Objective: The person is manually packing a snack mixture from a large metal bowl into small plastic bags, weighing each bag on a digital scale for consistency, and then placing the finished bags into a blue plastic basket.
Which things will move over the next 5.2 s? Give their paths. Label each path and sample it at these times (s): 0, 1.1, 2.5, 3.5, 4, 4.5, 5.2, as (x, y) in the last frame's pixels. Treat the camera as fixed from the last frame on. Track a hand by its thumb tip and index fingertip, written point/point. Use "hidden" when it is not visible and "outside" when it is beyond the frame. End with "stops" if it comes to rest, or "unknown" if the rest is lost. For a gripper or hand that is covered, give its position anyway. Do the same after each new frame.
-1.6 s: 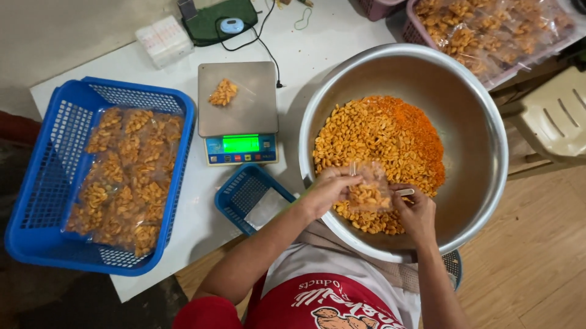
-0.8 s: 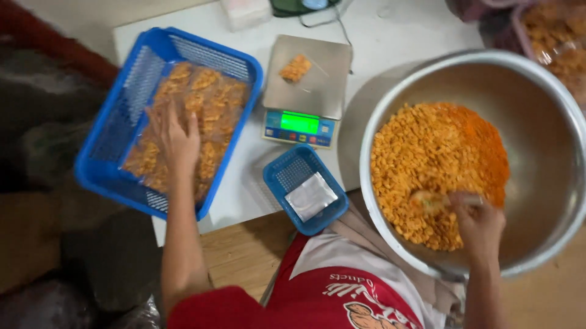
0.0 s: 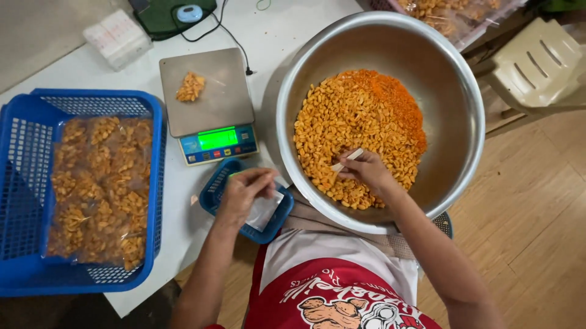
small white plastic spoon: (342, 164) (400, 134) (389, 129) (392, 159) (407, 165) (379, 173) (405, 141)
small clear snack bag: (271, 187) (319, 142) (232, 83) stops
left hand: (270, 178)/(273, 175) (316, 135)/(321, 134) (338, 176)/(343, 143) unknown
right hand: (342, 160)/(344, 157) (410, 129)/(410, 126) (403, 123)/(405, 118) (405, 149)/(394, 152) (407, 156)/(410, 156) (377, 167)/(377, 169) (414, 144)/(414, 141)

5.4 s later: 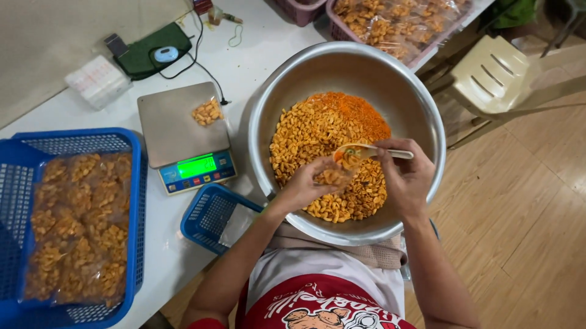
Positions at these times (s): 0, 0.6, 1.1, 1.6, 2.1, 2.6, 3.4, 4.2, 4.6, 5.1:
small white plastic spoon: (368, 152) (370, 156) (347, 170) (367, 176) (394, 171) (378, 174) (370, 177) (360, 184) (386, 173) (531, 244)
small clear snack bag: (208, 112) (208, 112) (211, 126) (320, 189) (335, 202) hidden hidden hidden hidden hidden
small clear snack bag: (336, 175) (177, 117) (164, 120) stops
left hand: (337, 189)/(338, 168) (192, 107)/(195, 109) (195, 115)/(196, 117) (317, 179)/(327, 171) (334, 191)/(348, 182) (230, 227)/(242, 224) (239, 218)/(234, 201) (242, 221)/(241, 212) (235, 219)/(228, 209) (237, 219)/(223, 202)
right hand: (380, 148)/(380, 145) (378, 152)/(378, 150) (354, 163)/(353, 160) (374, 172)/(373, 167) (402, 170)/(402, 167) (382, 170)/(379, 167) (377, 170)/(376, 168) (363, 181)/(359, 178) (393, 171)/(392, 164) (549, 240)/(554, 239)

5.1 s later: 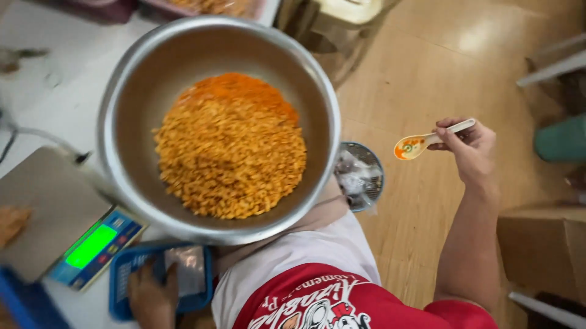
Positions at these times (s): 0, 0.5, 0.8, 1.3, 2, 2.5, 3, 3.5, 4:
small white plastic spoon: (428, 140) (290, 140) (241, 164) (232, 147) (251, 128) (256, 157) (257, 162) (214, 163) (221, 167)
small clear snack bag: (11, 224) (11, 224) (11, 224) (11, 224) (11, 224) (9, 225) outside hidden hidden
small clear snack bag: hidden hidden (150, 270) (210, 205) (223, 185) (43, 185) stops
left hand: (174, 265)/(150, 257) (154, 268)/(156, 268) (149, 271)/(141, 258) (216, 206)/(209, 199) (216, 183)/(220, 181) (54, 210)/(20, 198) outside (173, 265)/(171, 270) (183, 226)/(181, 222)
right hand: (439, 129)/(442, 127) (300, 133)/(297, 127) (239, 166)/(236, 165) (230, 141)/(231, 134) (258, 113)/(261, 109) (259, 144)/(257, 143) (257, 151)/(259, 152) (212, 156)/(209, 160) (222, 158)/(221, 154)

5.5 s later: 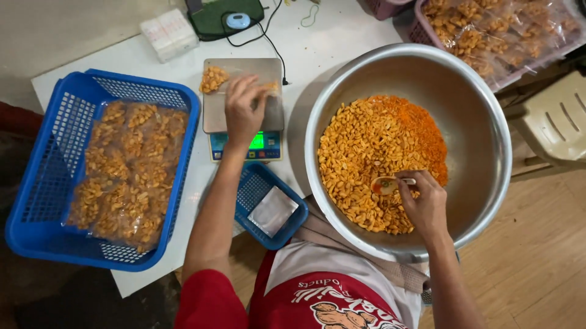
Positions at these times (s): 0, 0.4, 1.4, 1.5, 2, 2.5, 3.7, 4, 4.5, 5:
small white plastic spoon: (394, 184) (385, 187) (368, 168) (378, 167) (421, 177) (408, 190) (381, 178) (386, 187) (409, 170) (446, 163)
small clear snack bag: (266, 90) (308, 158) (343, 164) (356, 164) (373, 171) (377, 185) hidden hidden hidden hidden
small clear snack bag: hidden hidden hidden hidden hidden hidden hidden (292, 205) (364, 186) (377, 182)
left hand: (267, 91)/(266, 90) (308, 140)/(318, 138) (342, 172)/(353, 146) (350, 164)/(364, 146) (386, 176)/(388, 163) (387, 165)/(386, 172) (263, 192)/(260, 194) (302, 192)/(305, 190) (378, 194)/(369, 187) (379, 178)/(384, 170)
right hand: (401, 180)/(397, 176) (394, 182)/(390, 179) (363, 166)/(357, 162) (375, 166)/(369, 160) (429, 179)/(424, 173) (411, 190)/(408, 183) (380, 179)/(377, 176) (392, 182)/(389, 180) (416, 171)/(414, 170) (454, 168)/(453, 165)

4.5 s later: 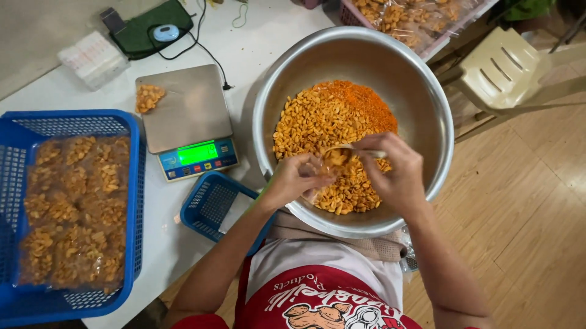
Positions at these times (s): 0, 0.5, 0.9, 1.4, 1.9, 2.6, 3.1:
small white plastic spoon: (353, 152) (387, 137) (344, 171) (337, 178) (336, 123) (355, 137) (360, 138)
small clear snack bag: (149, 97) (149, 97) (149, 97) (100, 111) hidden hidden hidden
small clear snack bag: (320, 175) (334, 169) (207, 98) stops
small clear snack bag: hidden hidden hidden hidden hidden (293, 177) (323, 167)
left hand: (332, 181)/(323, 176) (331, 165)/(335, 156) (216, 102)/(216, 97) (84, 107)/(86, 105) (243, 208)/(229, 204) (301, 181)/(298, 173) (327, 177)/(328, 155)
right hand: (359, 152)/(357, 151) (395, 141)/(393, 138) (353, 163)/(347, 162) (341, 173)/(339, 169) (340, 120)/(336, 122) (357, 133)/(359, 129) (371, 135)/(368, 135)

